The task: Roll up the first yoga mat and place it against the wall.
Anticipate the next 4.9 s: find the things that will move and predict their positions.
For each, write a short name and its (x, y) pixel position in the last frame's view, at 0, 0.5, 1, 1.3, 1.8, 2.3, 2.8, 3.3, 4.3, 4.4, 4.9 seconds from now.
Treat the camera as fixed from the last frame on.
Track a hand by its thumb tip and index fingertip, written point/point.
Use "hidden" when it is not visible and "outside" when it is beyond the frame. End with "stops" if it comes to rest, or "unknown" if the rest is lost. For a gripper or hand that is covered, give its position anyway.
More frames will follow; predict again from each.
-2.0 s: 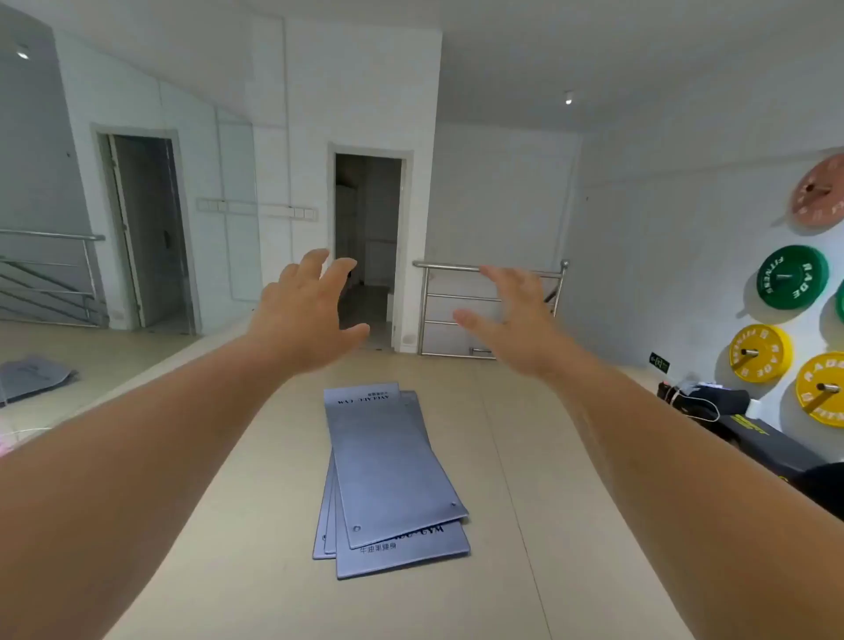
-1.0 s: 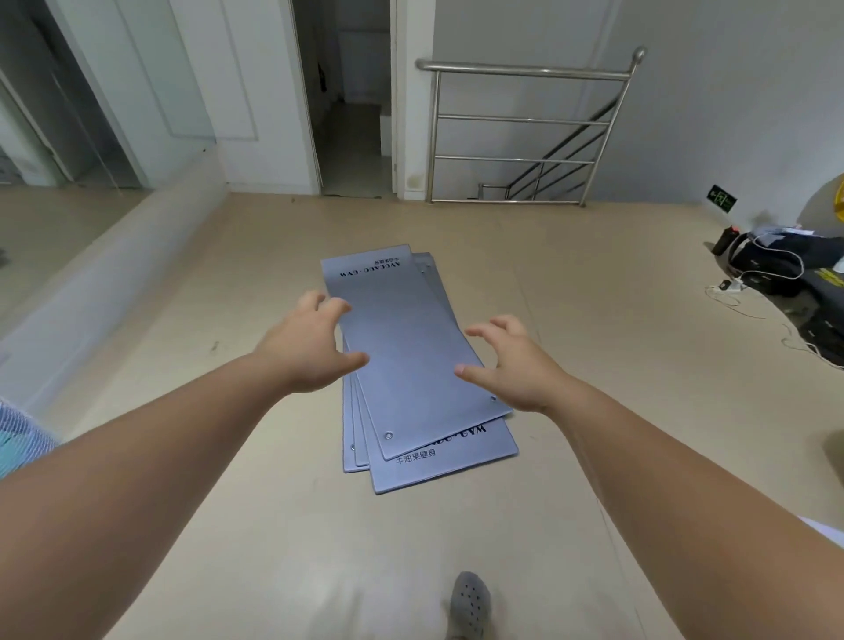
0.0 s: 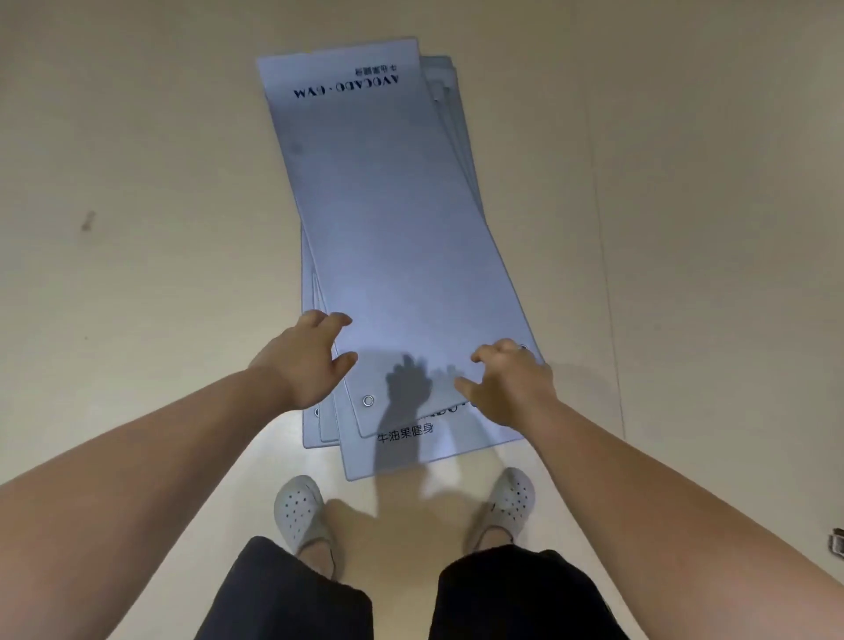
blue-grey yoga mat with black underside: (393, 238) (393, 238) (415, 289) (411, 289) (391, 286) (396, 297) (394, 295) (394, 304) stops
left hand: (351, 351)/(344, 317) (398, 401)/(394, 375) (408, 423)/(406, 396) (413, 420)/(408, 395) (388, 413)/(382, 411) (381, 424)/(377, 421) (378, 396)/(369, 394) (390, 417)/(380, 399) (381, 417)/(381, 407) (382, 414)/(378, 403) (388, 403)/(383, 393)
right hand: (458, 377)/(476, 357) (423, 407)/(425, 373) (451, 405)/(444, 380) (439, 395)/(444, 396) (446, 403)/(436, 392) (440, 424)/(442, 421) (428, 406)/(421, 384) (430, 413)/(422, 387) (431, 406)/(425, 405) (426, 403)/(419, 395) (429, 398)/(414, 364)

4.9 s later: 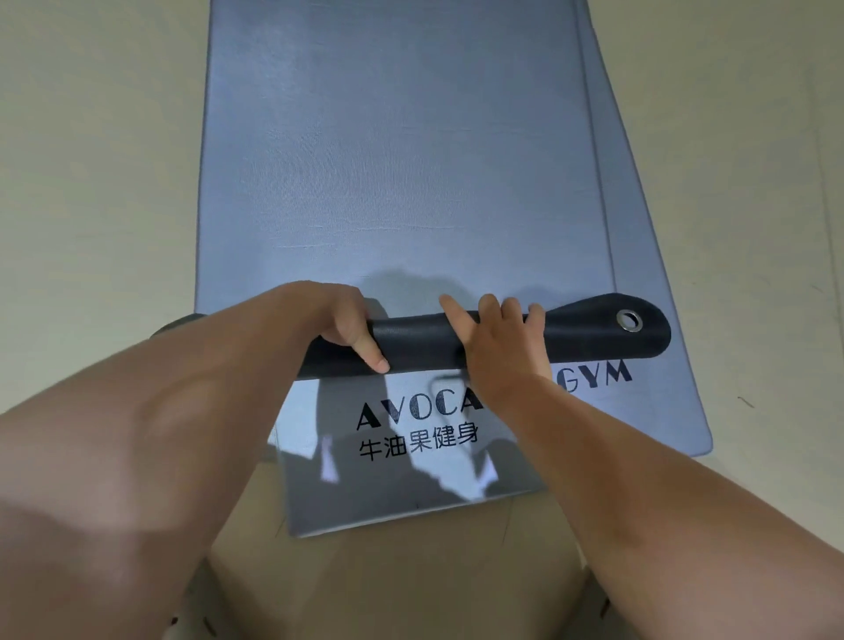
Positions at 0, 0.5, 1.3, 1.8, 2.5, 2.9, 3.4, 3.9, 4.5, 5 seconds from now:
blue-grey yoga mat with black underside: (406, 185) (409, 168) (402, 155) (398, 149) (406, 158) (410, 174) (413, 149) (414, 128) (416, 98) (421, 127)
left hand: (386, 375)/(375, 351) (406, 379)/(374, 292) (386, 333)/(399, 265) (383, 299)/(391, 240) (410, 360)/(390, 286) (433, 346)/(401, 288) (424, 256)/(407, 216) (413, 263)/(387, 211) (379, 226)/(401, 153) (378, 277)/(400, 222)
right hand: (479, 366)/(450, 288) (474, 345)/(443, 281) (458, 316)/(452, 236) (460, 317)/(444, 235) (490, 338)/(439, 264) (460, 350)/(432, 272) (418, 367)/(461, 249) (417, 307)/(448, 191) (475, 233)/(441, 146) (483, 286)/(438, 215)

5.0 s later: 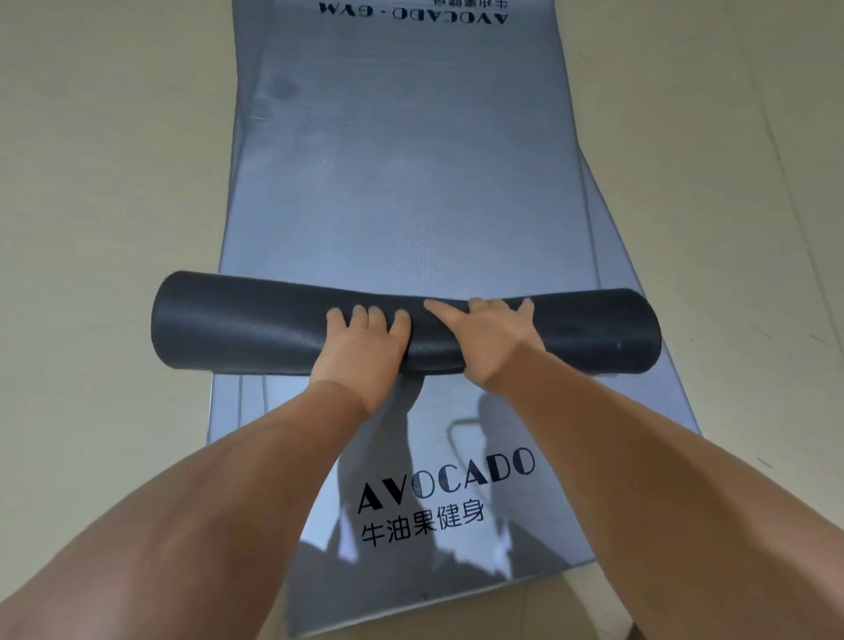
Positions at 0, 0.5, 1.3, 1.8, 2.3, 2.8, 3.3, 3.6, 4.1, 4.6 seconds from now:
blue-grey yoga mat with black underside: (409, 218) (415, 270) (410, 245) (413, 217) (417, 207) (424, 294) (426, 299) (425, 283) (427, 255) (428, 238)
left hand: (374, 357)/(394, 303) (413, 464)/(386, 373) (421, 364)/(391, 310) (411, 300)/(392, 258) (409, 338)/(415, 252) (413, 440)/(426, 350) (432, 374)/(421, 319) (436, 315)/(422, 267) (438, 352)/(405, 268) (389, 310)/(403, 238)
right hand: (478, 360)/(430, 293) (494, 454)/(435, 373) (435, 365)/(466, 306) (427, 351)/(454, 282) (474, 321)/(445, 246) (481, 421)/(441, 359) (432, 414)/(469, 325) (439, 383)/(479, 317) (437, 336)/(471, 280) (464, 327)/(461, 234)

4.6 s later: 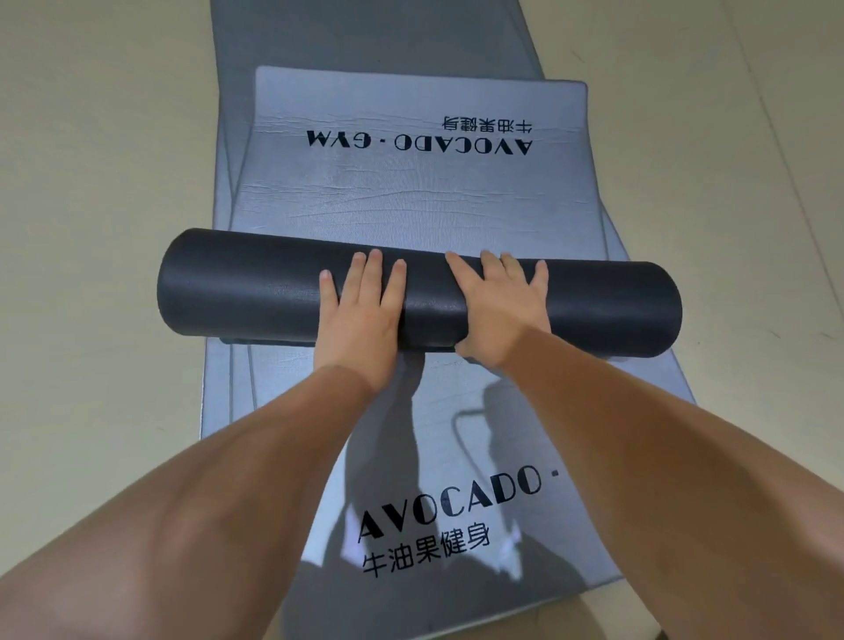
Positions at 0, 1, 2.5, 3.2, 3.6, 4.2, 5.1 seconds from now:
blue-grey yoga mat with black underside: (419, 251) (439, 360) (438, 314) (438, 315) (439, 412) (435, 373) (432, 397)
left hand: (382, 328)/(393, 253) (431, 415)/(407, 364) (420, 387)/(424, 298) (418, 392)/(428, 283) (409, 506)/(428, 403) (409, 425)/(419, 316) (458, 422)/(409, 336)
right hand: (461, 342)/(454, 245) (478, 459)/(468, 342) (526, 394)/(490, 299) (480, 399)/(456, 286) (487, 503)/(452, 373) (512, 435)/(467, 317) (497, 451)/(466, 357)

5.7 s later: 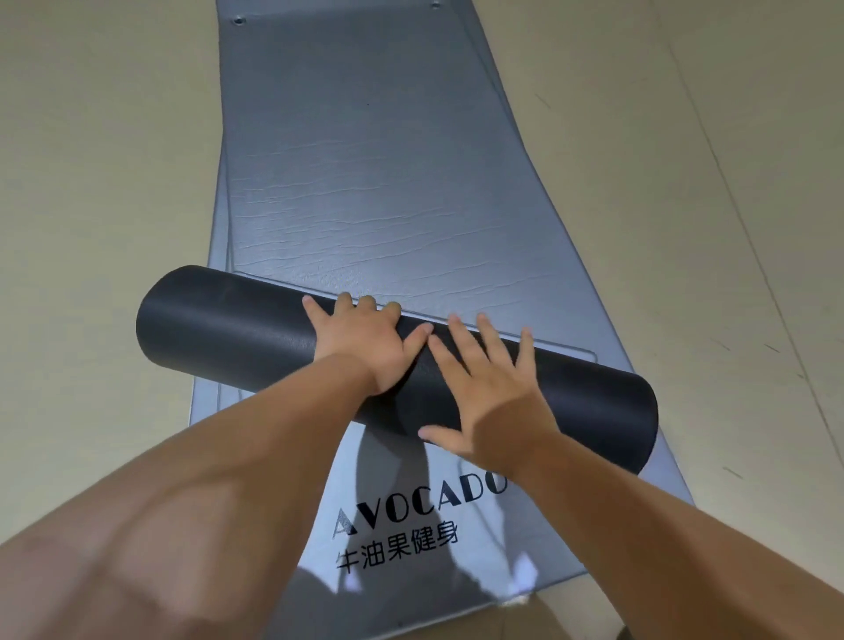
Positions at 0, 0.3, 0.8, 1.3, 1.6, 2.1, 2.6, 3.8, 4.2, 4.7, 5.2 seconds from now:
blue-grey yoga mat with black underside: (398, 369) (405, 355) (418, 329) (388, 365) (379, 410) (381, 387) outside hidden hidden hidden outside
left hand: (427, 321)/(393, 310) (422, 307)/(403, 281) (435, 385)/(420, 283) (393, 366)/(365, 310) (387, 379)/(333, 365) (369, 350)/(347, 349) unknown
right hand: (425, 435)/(437, 335) (455, 425)/(459, 303) (442, 405)/(443, 277) (394, 421)/(423, 313) (348, 434)/(386, 372) (363, 373)/(377, 323) outside unknown

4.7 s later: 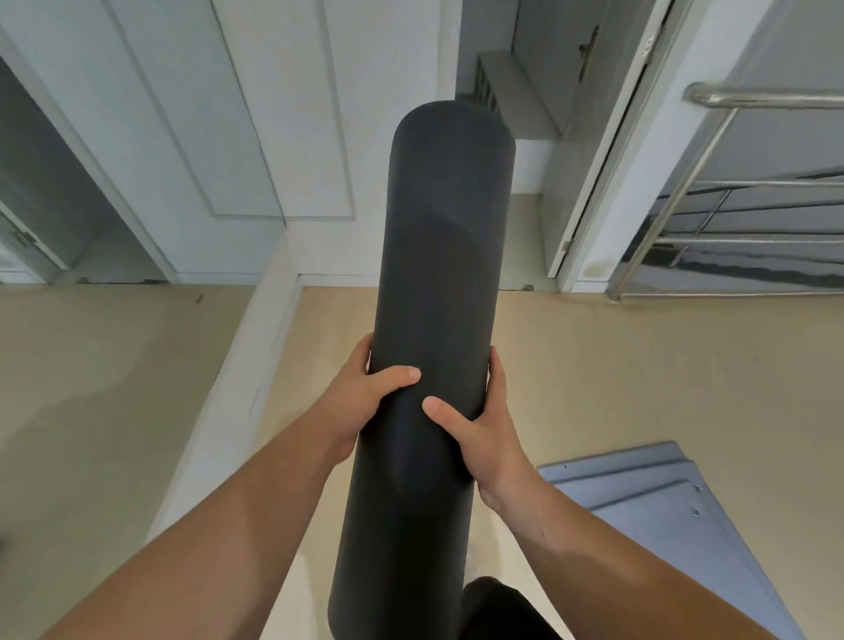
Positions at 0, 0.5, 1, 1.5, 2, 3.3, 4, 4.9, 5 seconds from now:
blue-grey yoga mat with black underside: (429, 376) (377, 233) (316, 225) (330, 290) (329, 331) (330, 330) (307, 322) stops
left hand: (417, 368)/(401, 332) (369, 225)/(360, 218) (310, 221)/(306, 219) (324, 288)/(323, 289) (322, 321)/(327, 329) (323, 320)/(320, 312) (309, 318)/(305, 306) stops
right hand: (419, 400)/(477, 340) (373, 233)/(406, 215) (308, 222)/(341, 215) (324, 287)/(346, 281) (320, 326)/(345, 315) (327, 327)/(351, 323) (299, 330)/(321, 309) (307, 329)/(320, 317) (311, 324)/(323, 315)

